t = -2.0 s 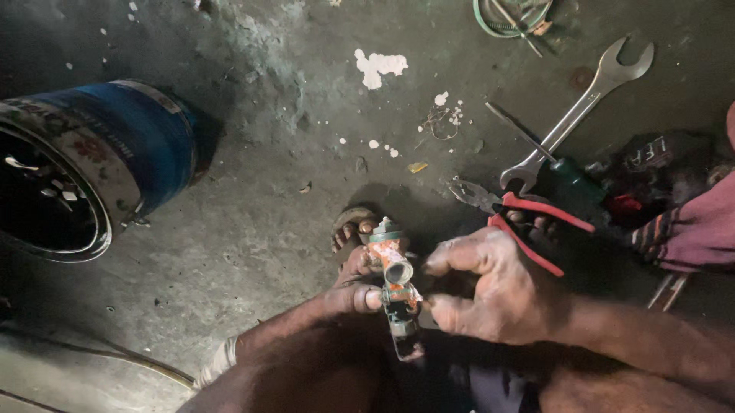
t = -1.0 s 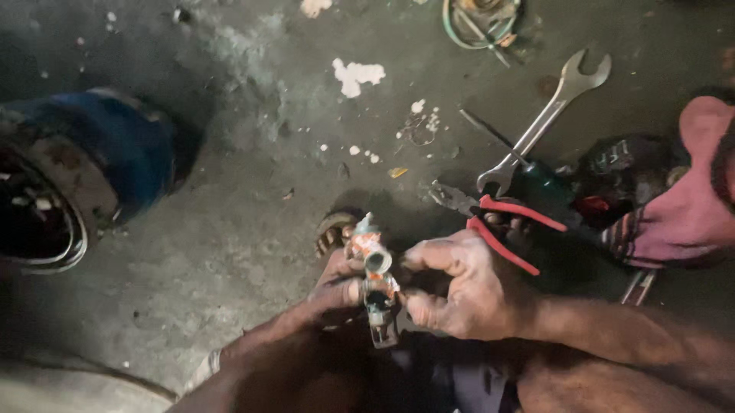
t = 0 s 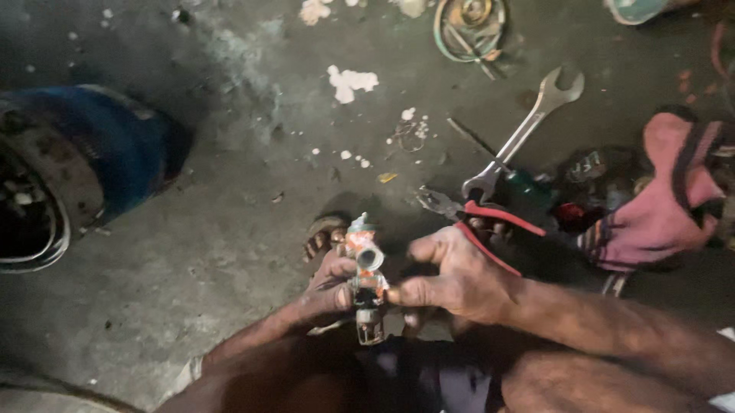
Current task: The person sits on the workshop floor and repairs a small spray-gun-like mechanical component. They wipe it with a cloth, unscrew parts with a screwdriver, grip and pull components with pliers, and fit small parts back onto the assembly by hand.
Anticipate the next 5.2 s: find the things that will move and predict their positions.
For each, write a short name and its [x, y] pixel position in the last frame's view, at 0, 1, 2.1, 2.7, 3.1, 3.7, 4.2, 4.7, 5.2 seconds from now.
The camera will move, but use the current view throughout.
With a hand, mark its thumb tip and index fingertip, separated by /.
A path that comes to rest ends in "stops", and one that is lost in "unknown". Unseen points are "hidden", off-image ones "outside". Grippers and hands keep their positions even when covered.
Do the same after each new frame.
paint-stained spray gun: [366, 271] [383, 227] [384, 234] [373, 216] [384, 219] [395, 217] [390, 215] [395, 222] [386, 217]
metal trigger lever with pin: [370, 332] [374, 281] [364, 285] [347, 263] [372, 268] [382, 270] [374, 265] [382, 274] [371, 265]
left hand: [309, 349]/[335, 275] [388, 306]/[370, 235] [369, 320]/[355, 246] [348, 305]/[340, 226] [379, 304]/[356, 222] [382, 304]/[377, 226] [377, 301]/[377, 223] [384, 306]/[377, 236] [364, 294]/[369, 226]
right hand: [396, 296]/[393, 295] [403, 252]/[402, 240] [415, 265]/[408, 244] [405, 250]/[415, 228] [410, 245]/[398, 229] [413, 248]/[414, 226] [413, 240]/[412, 228] [423, 241]/[409, 233] [403, 247]/[404, 230]

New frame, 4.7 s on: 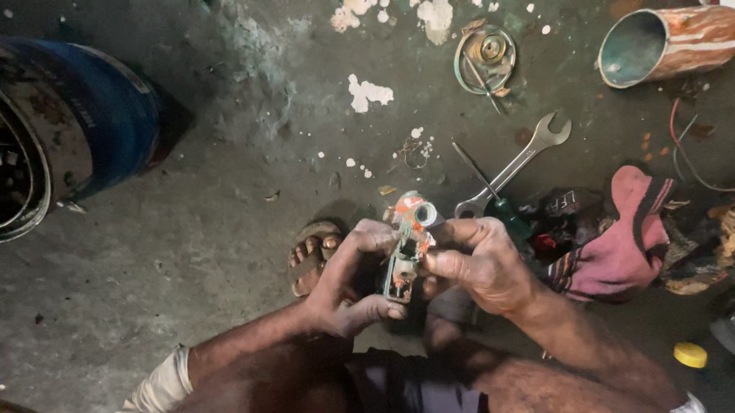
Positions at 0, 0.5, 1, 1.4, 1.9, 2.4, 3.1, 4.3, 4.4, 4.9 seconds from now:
paint-stained spray gun: [411, 234] [407, 228] [398, 211] [394, 202] [384, 196] [393, 202] [397, 231] [342, 235] [345, 236] [362, 243]
red-handled pliers: [461, 228] [461, 228] [461, 228] [453, 236] [496, 253] [473, 270] [477, 294] [461, 294] [451, 295] [438, 300]
metal trigger lever with pin: [397, 285] [387, 275] [364, 234] [364, 223] [357, 221] [372, 234] [380, 262] [326, 278] [328, 281] [342, 288]
left hand: [397, 317]/[396, 246] [379, 303]/[386, 235] [356, 243]/[385, 212] [342, 224]/[388, 200] [336, 222]/[378, 195] [360, 242]/[382, 208] [378, 284]/[388, 238] [341, 309]/[323, 239] [347, 309]/[328, 242] [360, 320]/[346, 248]
right hand: [436, 256]/[419, 247] [419, 259]/[423, 243] [483, 224]/[496, 204] [471, 275]/[478, 253] [533, 331]/[501, 298] [532, 353]/[500, 313] [529, 360]/[514, 310] [510, 354]/[480, 308] [504, 355]/[476, 309] [490, 357]/[449, 313]

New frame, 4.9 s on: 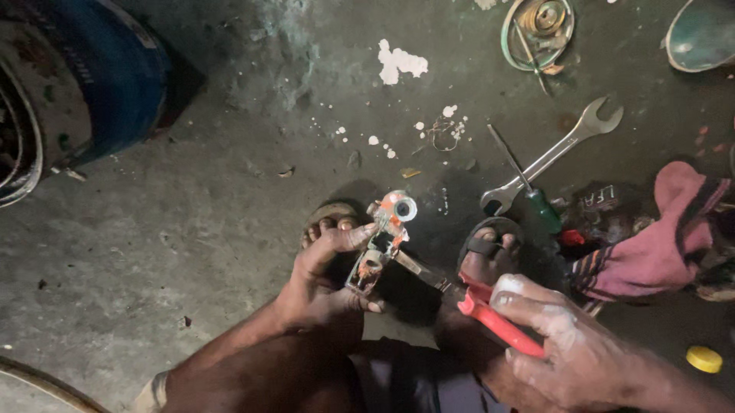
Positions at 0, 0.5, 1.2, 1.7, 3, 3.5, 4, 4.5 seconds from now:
paint-stained spray gun: [386, 229] [385, 226] [285, 220] [343, 226] [366, 232] [365, 221] [367, 221] [372, 226]
red-handled pliers: [464, 296] [461, 270] [496, 279] [441, 293] [446, 286] [455, 259] [450, 288] [453, 267]
metal trigger lever with pin: [362, 278] [370, 275] [342, 277] [319, 279] [347, 289] [347, 273] stops
left hand: [379, 313]/[369, 235] [398, 298]/[361, 199] [308, 248]/[293, 196] [360, 287]/[346, 215] [358, 245]/[352, 207] [364, 248]/[354, 203] [364, 243]/[354, 197] [363, 252]/[348, 195]
right hand: [519, 361]/[476, 311] [502, 321]/[500, 298] [529, 323]/[530, 291] [501, 345]/[458, 312] [503, 344]/[478, 296] [514, 276]/[513, 270] [506, 355]/[477, 308] [511, 308]/[505, 299]

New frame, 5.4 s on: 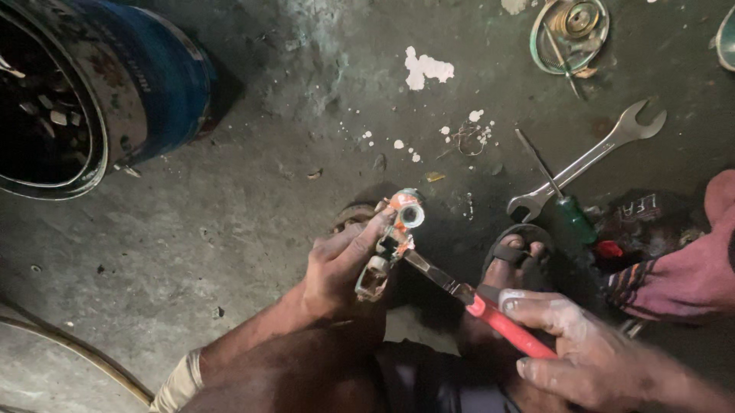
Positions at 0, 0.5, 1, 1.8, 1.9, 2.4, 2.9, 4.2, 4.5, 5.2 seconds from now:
paint-stained spray gun: [394, 234] [291, 200] [362, 226] [377, 232] [374, 228] [349, 221] [337, 218] [369, 145] stops
red-handled pliers: [471, 298] [546, 269] [467, 298] [461, 281] [464, 270] [479, 307] [494, 219] stops
metal trigger lever with pin: [371, 285] [359, 282] [345, 279] [360, 282] [357, 279] [340, 272] [345, 273] [468, 237] [480, 253] [477, 271]
left hand: [382, 258]/[382, 209] [341, 232]/[326, 187] [364, 247]/[354, 204] [377, 252]/[366, 206] [375, 247]/[364, 205] [360, 239]/[341, 204] [364, 250]/[331, 197] [437, 287]/[437, 192] [465, 270]/[481, 215] [461, 283]/[487, 237]
right hand: [525, 370]/[500, 321] [573, 311]/[573, 278] [531, 370]/[487, 315] [504, 337]/[493, 311] [503, 312]/[498, 297] [530, 340]/[515, 317] [499, 270]/[511, 245] [446, 257]/[468, 221] [471, 297]/[499, 220] [471, 295]/[480, 242]

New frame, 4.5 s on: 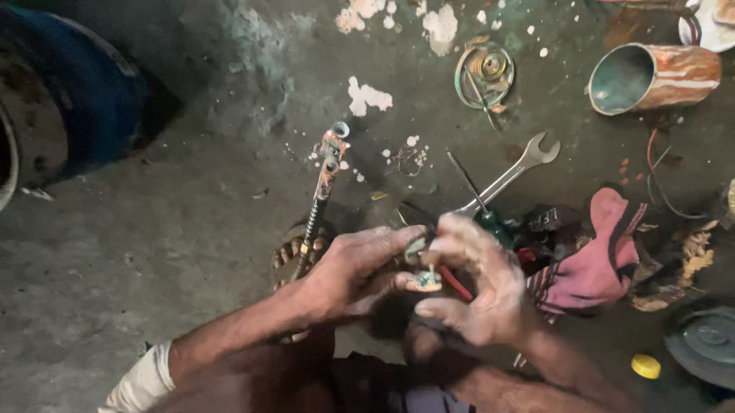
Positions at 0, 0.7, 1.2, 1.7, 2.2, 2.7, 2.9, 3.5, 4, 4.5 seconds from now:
metal trigger lever with pin: [423, 266] [420, 283] [422, 274] [419, 261] [413, 270] [406, 250] [413, 254] [422, 261] [428, 262] [429, 273]
left hand: [410, 283]/[422, 232] [406, 294]/[428, 252] [413, 290]/[424, 246] [413, 280]/[415, 249] [402, 280]/[401, 264] [403, 266]/[407, 249] [409, 259]/[411, 217] [411, 251]/[427, 234] [422, 286]/[427, 244] [417, 296]/[425, 261]
right hand: [416, 307]/[437, 236] [416, 305]/[422, 256] [427, 297]/[440, 241] [432, 276]/[446, 253] [440, 281]/[438, 263] [425, 263]/[426, 257] [437, 272]/[434, 261] [435, 264]/[440, 255] [438, 262]/[439, 249] [441, 272]/[451, 231]

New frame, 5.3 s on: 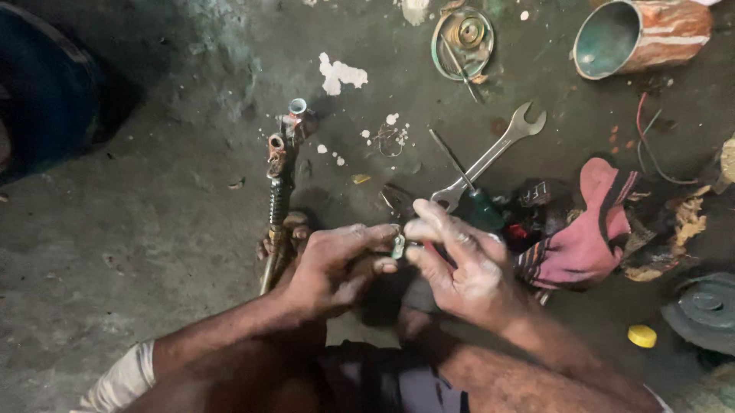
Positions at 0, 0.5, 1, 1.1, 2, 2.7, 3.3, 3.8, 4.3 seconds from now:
red-handled pliers: [413, 216] [413, 216] [413, 216] [413, 216] [413, 216] [413, 216] [413, 216] [417, 218] [459, 267]
metal trigger lever with pin: [397, 245] [393, 256] [405, 263] [405, 261] [398, 258] [404, 240] [400, 250] [363, 230] [373, 248]
left hand: [390, 269]/[395, 230] [386, 273]/[394, 241] [380, 268]/[402, 246] [382, 270]/[401, 245] [376, 280]/[391, 246] [397, 269]/[389, 247] [395, 273]/[390, 260] [363, 255]/[353, 235] [376, 270]/[381, 224]
right hand: [413, 254]/[426, 201] [413, 253]/[419, 205] [419, 276]/[426, 251] [421, 271]/[427, 253] [411, 258]/[410, 258] [417, 252]/[422, 226] [413, 242]/[423, 224] [431, 259]/[436, 236] [473, 293]/[460, 273]

